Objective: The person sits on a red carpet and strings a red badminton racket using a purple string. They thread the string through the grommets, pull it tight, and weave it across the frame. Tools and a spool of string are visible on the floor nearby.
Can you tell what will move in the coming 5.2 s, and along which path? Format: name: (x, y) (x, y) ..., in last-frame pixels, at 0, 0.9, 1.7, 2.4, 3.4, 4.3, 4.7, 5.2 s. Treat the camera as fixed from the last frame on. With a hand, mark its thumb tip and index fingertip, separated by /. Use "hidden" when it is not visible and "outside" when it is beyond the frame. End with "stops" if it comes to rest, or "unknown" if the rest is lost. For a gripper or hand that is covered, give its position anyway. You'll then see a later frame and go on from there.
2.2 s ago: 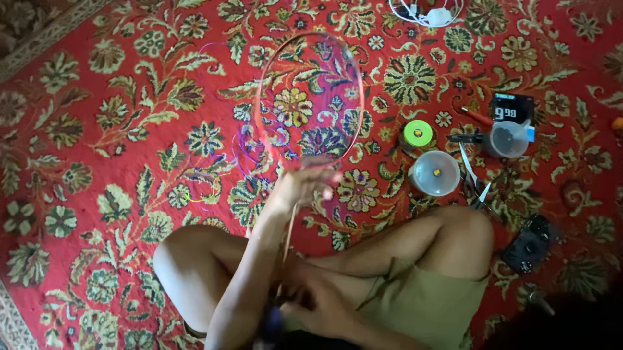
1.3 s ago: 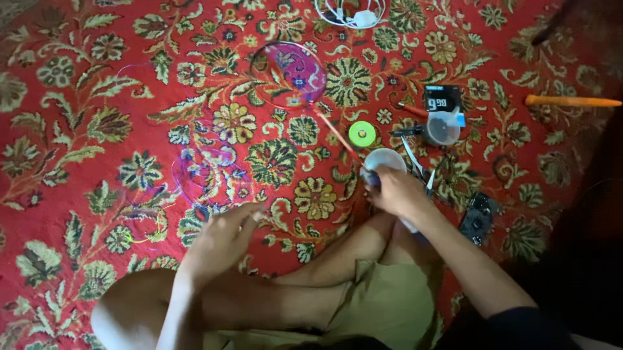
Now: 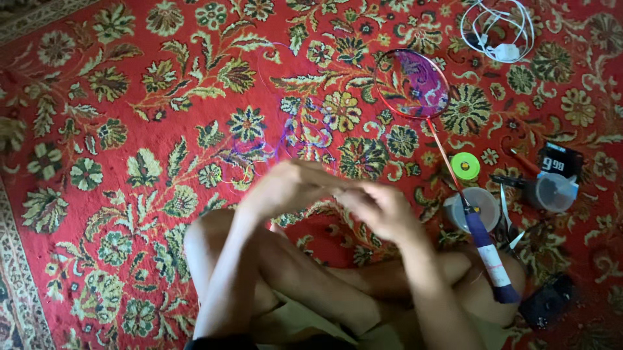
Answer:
purple racket string: (287, 148) (310, 133) (315, 136) (306, 139) (316, 140) (305, 156) (318, 160) (317, 162)
left hand: (334, 186)/(351, 182) (351, 192)/(362, 186) (257, 153)/(263, 147) (336, 194)/(346, 188) (342, 194)/(345, 193) (330, 192)/(336, 187) (291, 170)/(294, 164) (279, 192)/(280, 194)
right hand: (350, 205)/(344, 189) (387, 180)/(393, 170) (415, 182)/(420, 167) (347, 204)/(348, 187) (353, 205)/(350, 193) (370, 186)/(376, 167) (397, 174)/(404, 157) (369, 171)/(386, 149)

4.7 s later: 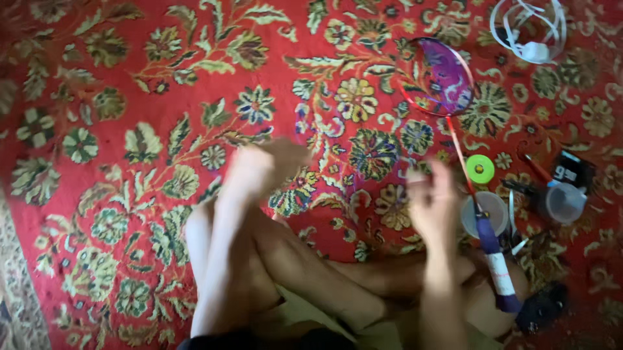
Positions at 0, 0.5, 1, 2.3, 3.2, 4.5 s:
red badminton racket: (448, 117) (448, 117) (448, 117) (448, 117) (448, 117) (444, 241)
purple racket string: (336, 156) (332, 156) (329, 164) (385, 173) (397, 172) (442, 197)
left hand: (307, 165)/(310, 158) (287, 183)/(288, 185) (293, 175)/(291, 174) (286, 147)/(287, 138) (233, 112)/(256, 123) (511, 308)/(488, 326)
right hand: (417, 177)/(426, 159) (392, 174)/(409, 149) (379, 184)/(397, 155) (451, 182)/(449, 181) (423, 193)/(422, 198) (522, 277)/(492, 262)

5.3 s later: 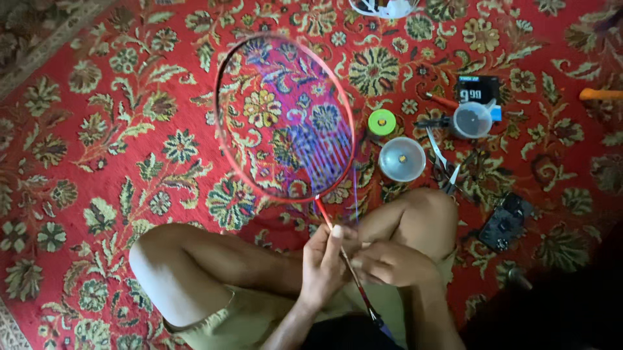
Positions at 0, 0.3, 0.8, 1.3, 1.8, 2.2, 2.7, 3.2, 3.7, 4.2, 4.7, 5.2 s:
red badminton racket: (317, 199) (325, 203) (347, 207) (344, 210) (332, 214) (331, 216) (337, 217) (351, 230) (366, 219) (372, 224) (371, 227) (365, 222)
purple racket string: (311, 180) (310, 180) (307, 185) (282, 193) (300, 187) (303, 188) (308, 183) (285, 179) (267, 163) (273, 166) stops
left hand: (339, 229)/(352, 236) (343, 236)/(355, 250) (289, 274)/(302, 259) (289, 236)/(292, 235) (305, 228)/(311, 226) (310, 226)/(315, 226) (322, 224)/(322, 222) (250, 191)/(253, 196) (221, 143)/(227, 144) (234, 146)/(240, 147) (233, 144)/(241, 148) (144, 146)/(165, 129)
right hand: (352, 262)/(368, 284) (400, 200)/(387, 187) (349, 192)/(341, 232) (345, 196)/(333, 187) (336, 197)/(341, 223) (334, 198)/(338, 225) (338, 204)/(327, 223) (350, 219)/(344, 223) (358, 219)/(363, 208) (365, 227)/(369, 214) (368, 221)/(366, 219) (363, 209)/(354, 209)

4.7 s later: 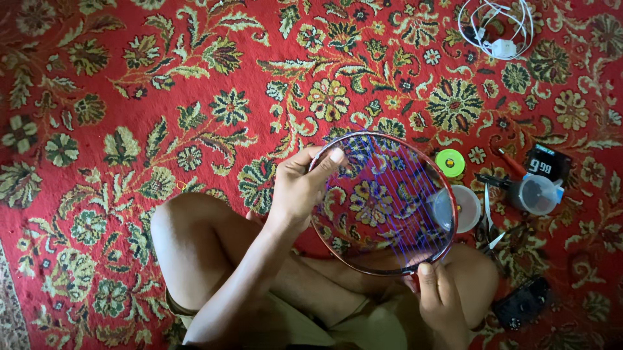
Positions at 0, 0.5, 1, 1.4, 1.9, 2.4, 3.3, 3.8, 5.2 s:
red badminton racket: (407, 269) (407, 265) (408, 266) (407, 267) (408, 269) (406, 269) (396, 257) stops
left hand: (337, 154)/(341, 159) (249, 125)/(275, 111) (313, 137)/(311, 129) (312, 138)/(311, 131) (308, 138)/(307, 134) (318, 142)/(331, 142) (375, 242)/(357, 205) (376, 246)/(357, 214) (374, 245)/(348, 222)
right hand: (418, 270)/(414, 265) (424, 259)/(409, 253) (424, 262)/(411, 256) (424, 263)/(412, 262) (424, 264)/(410, 250) (421, 265)/(409, 265) (410, 250)/(393, 249) (411, 251)/(395, 252) (411, 253)/(393, 238)

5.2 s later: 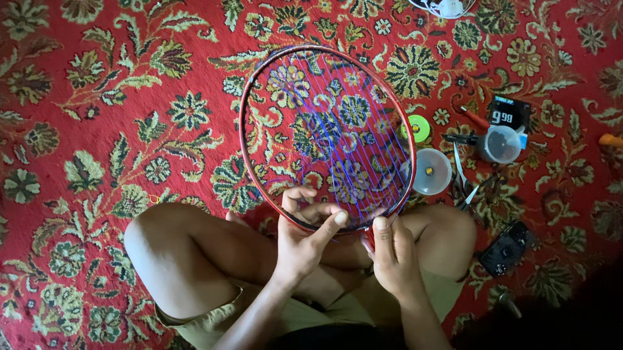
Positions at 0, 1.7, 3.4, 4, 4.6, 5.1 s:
red badminton racket: (367, 227) (382, 204) (438, 223) (383, 225) (380, 221) (396, 219)
purple racket string: (339, 160) (364, 169) (372, 174) (370, 177) (366, 175) (382, 178)
left hand: (342, 216)/(314, 199) (322, 214)/(331, 209) (204, 210)/(196, 208) (327, 229)/(329, 223) (363, 234)/(362, 229) (340, 228)/(340, 212)
right hand: (380, 218)/(364, 208) (398, 192)/(386, 213) (459, 217)/(432, 241) (407, 216)/(386, 236) (401, 211)/(390, 233) (417, 211)/(397, 238)

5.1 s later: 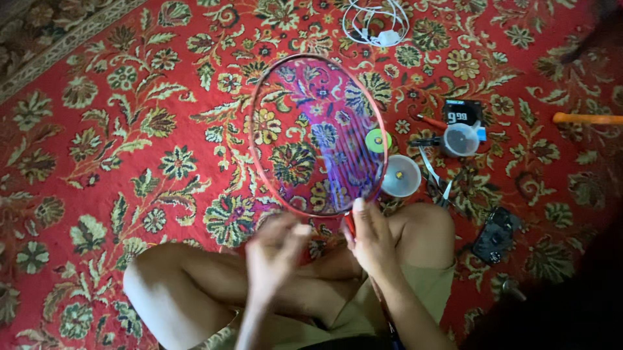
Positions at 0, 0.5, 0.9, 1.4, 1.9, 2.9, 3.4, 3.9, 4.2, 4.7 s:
red badminton racket: (347, 213) (371, 206) (374, 203) (353, 213) (342, 216) (362, 209) (369, 206) (356, 210) (335, 219) (351, 213)
purple racket string: (326, 180) (337, 194) (335, 194) (329, 187) (320, 183) (332, 196) (329, 200) (325, 197) (315, 190) (326, 197)
left hand: (297, 227)/(300, 217) (211, 219)/(206, 211) (250, 225)/(253, 220) (296, 230)/(299, 225) (328, 234)/(325, 226) (237, 217)/(221, 212) (237, 217)/(228, 222) (260, 225)/(260, 225) (299, 227)/(291, 225) (276, 222)/(269, 227)
right hand: (360, 201)/(353, 230) (384, 196)/(374, 217) (389, 193)/(375, 218) (369, 203)/(357, 226) (358, 205)/(349, 231) (376, 198)/(366, 222) (382, 192)/(366, 216) (370, 195)/(354, 218) (348, 201)/(334, 229) (368, 198)/(351, 221)

